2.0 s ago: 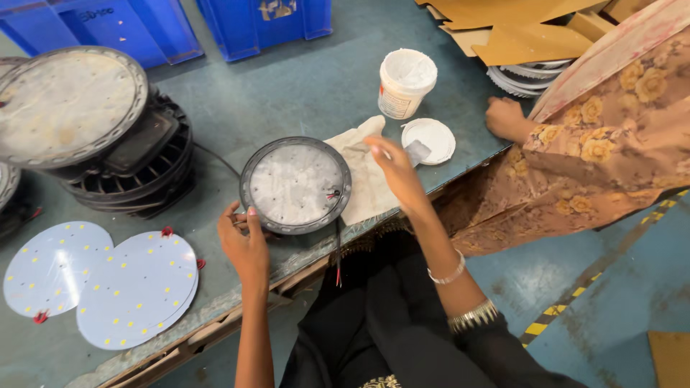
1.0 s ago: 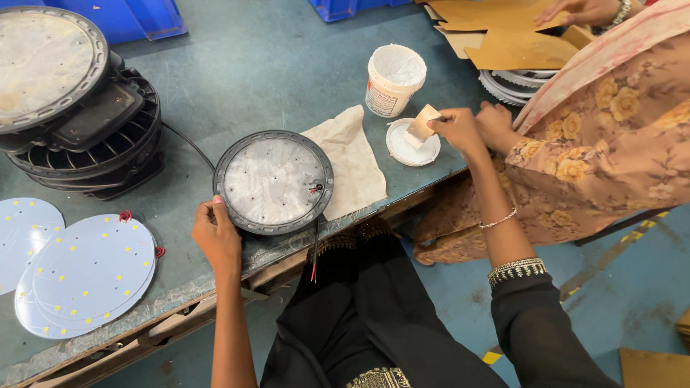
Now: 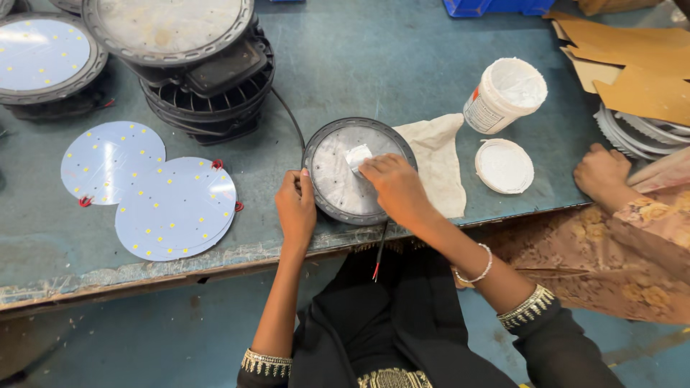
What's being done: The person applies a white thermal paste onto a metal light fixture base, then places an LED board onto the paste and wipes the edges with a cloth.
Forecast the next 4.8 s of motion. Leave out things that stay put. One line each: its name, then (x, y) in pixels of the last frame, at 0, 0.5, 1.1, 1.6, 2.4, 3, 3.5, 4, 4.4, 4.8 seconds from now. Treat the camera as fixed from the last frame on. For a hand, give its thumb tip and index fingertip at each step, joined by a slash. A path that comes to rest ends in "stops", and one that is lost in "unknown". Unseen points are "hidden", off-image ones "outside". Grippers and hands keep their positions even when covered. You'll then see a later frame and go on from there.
flat metal scraper: (361, 161) (367, 176) (359, 171) (335, 158) (386, 187) (390, 193) (400, 174) (419, 153) (415, 169) (449, 166)
round LED board with metal back: (176, 206) (176, 206) (176, 206) (176, 206) (176, 206) (176, 206) (187, 208) (193, 197) (354, 209) (390, 196)
left hand: (306, 171)/(308, 182) (307, 173)/(308, 184) (306, 173)/(308, 184) (306, 172)/(307, 183) (286, 184)/(262, 170) (248, 198)/(176, 162) (248, 198)/(176, 160) (176, 215)/(165, 124) (302, 225)/(342, 162) (316, 173)/(366, 156)
right hand: (382, 184)/(362, 165) (398, 194)/(376, 186) (366, 179)/(360, 168) (346, 170)/(333, 153) (402, 197)/(390, 186) (403, 195)/(388, 186) (405, 175)/(405, 166) (426, 164)/(422, 143) (417, 183)/(411, 161) (450, 180)/(450, 155)

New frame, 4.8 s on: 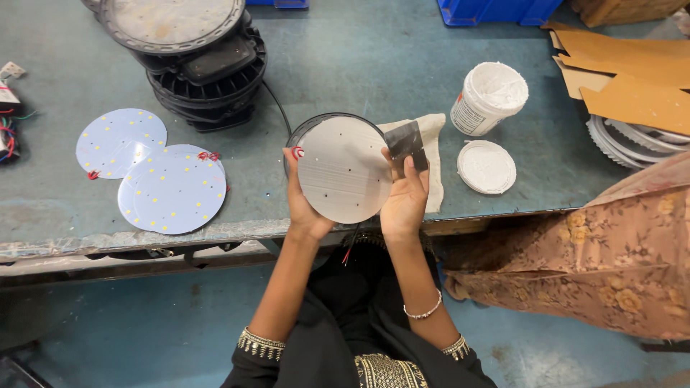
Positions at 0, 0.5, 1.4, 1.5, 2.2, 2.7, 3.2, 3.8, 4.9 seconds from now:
flat metal scraper: (405, 148) (399, 138) (373, 104) (402, 82) (493, 76) (494, 76) (507, 63) (348, 147) (335, 134)
round LED board with metal back: (344, 170) (347, 176) (335, 157) (306, 154) (198, 236) (210, 229) (224, 217) (231, 179) (235, 182)
left hand: (284, 151)/(333, 139) (300, 137)/(348, 141) (279, 130)/(325, 127) (248, 140)/(291, 125) (160, 226)/(186, 205) (147, 223)/(179, 202) (167, 215)/(201, 188) (176, 199)/(207, 160) (181, 201)/(213, 168)
right hand: (408, 162)/(411, 141) (407, 147)/(403, 131) (384, 104)/(383, 101) (416, 85)/(420, 79) (489, 77)/(492, 63) (493, 70)/(503, 66) (509, 61)/(519, 54) (369, 165)/(349, 144) (330, 139)/(344, 140)

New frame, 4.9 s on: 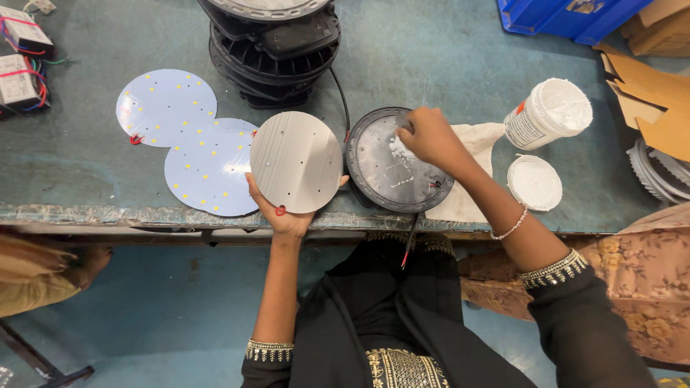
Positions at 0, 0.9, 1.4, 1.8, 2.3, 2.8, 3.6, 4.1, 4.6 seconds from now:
flat metal scraper: (404, 128) (377, 140) (406, 188) (398, 147) (414, 147) (417, 173) (415, 161) (384, 176) (405, 143)
right hand: (399, 133)/(412, 136) (378, 150)/(384, 143) (428, 190)/(399, 190) (411, 144)/(391, 142) (438, 158)/(420, 148) (428, 175)/(421, 169) (412, 169)/(428, 172) (381, 178)/(387, 181) (415, 163)/(400, 151)

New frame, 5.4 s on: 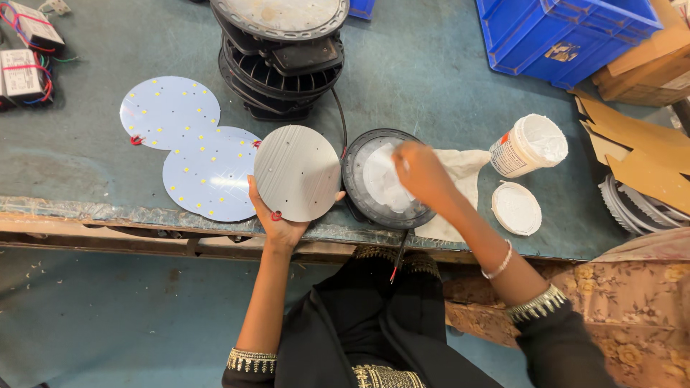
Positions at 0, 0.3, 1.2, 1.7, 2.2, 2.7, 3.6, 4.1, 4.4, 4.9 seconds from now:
flat metal scraper: (401, 161) (376, 162) (529, 122) (535, 126) (552, 126) (422, 154) (396, 171) (421, 158) (404, 184) (403, 153)
right hand: (392, 160)/(390, 155) (384, 175)/(375, 163) (535, 130)/(531, 112) (538, 124)/(551, 114) (556, 126)/(570, 117) (436, 171)/(427, 156) (405, 179)/(392, 174) (434, 160)/(434, 160) (412, 188)/(417, 187) (406, 174)/(402, 167)

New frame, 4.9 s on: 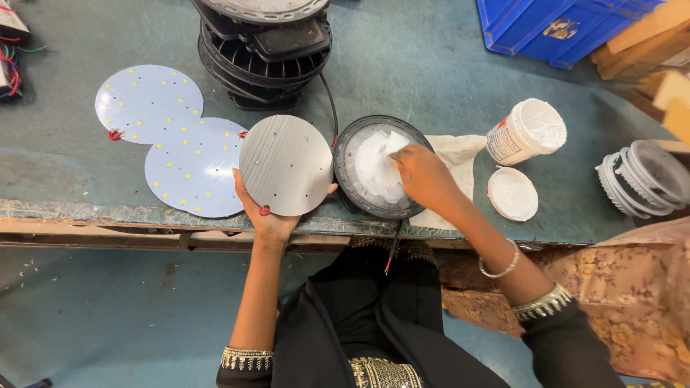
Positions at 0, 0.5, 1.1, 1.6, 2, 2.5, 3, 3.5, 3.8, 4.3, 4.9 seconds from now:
flat metal scraper: (396, 145) (375, 133) (369, 140) (375, 133) (374, 191) (364, 190) (365, 166) (409, 183) (417, 194) (412, 169) (429, 146)
right hand: (399, 167)/(395, 160) (373, 137)/(380, 139) (366, 148)/(372, 144) (378, 141)/(381, 137) (392, 194)/(366, 189) (379, 207)/(363, 187) (371, 170)/(357, 165) (418, 185)/(393, 182) (425, 195)/(401, 194) (416, 173)/(414, 171) (429, 154)/(434, 156)

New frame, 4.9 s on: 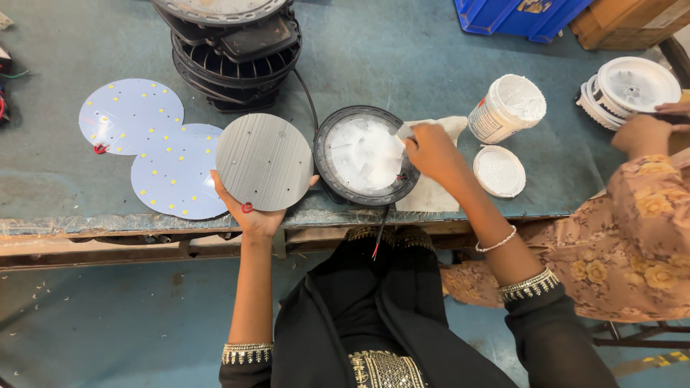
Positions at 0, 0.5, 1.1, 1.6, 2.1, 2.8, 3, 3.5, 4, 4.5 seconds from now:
flat metal scraper: (406, 133) (386, 122) (370, 120) (374, 117) (363, 156) (406, 145) (380, 125) (407, 134) (387, 123) (425, 109)
right hand: (407, 141)/(413, 143) (391, 130)/(390, 126) (379, 123)/(370, 116) (382, 127)/(379, 125) (373, 164)/(359, 156) (412, 153)/(395, 142) (394, 129)/(381, 123) (413, 146)/(412, 143) (387, 132)/(387, 134) (428, 133)/(431, 119)

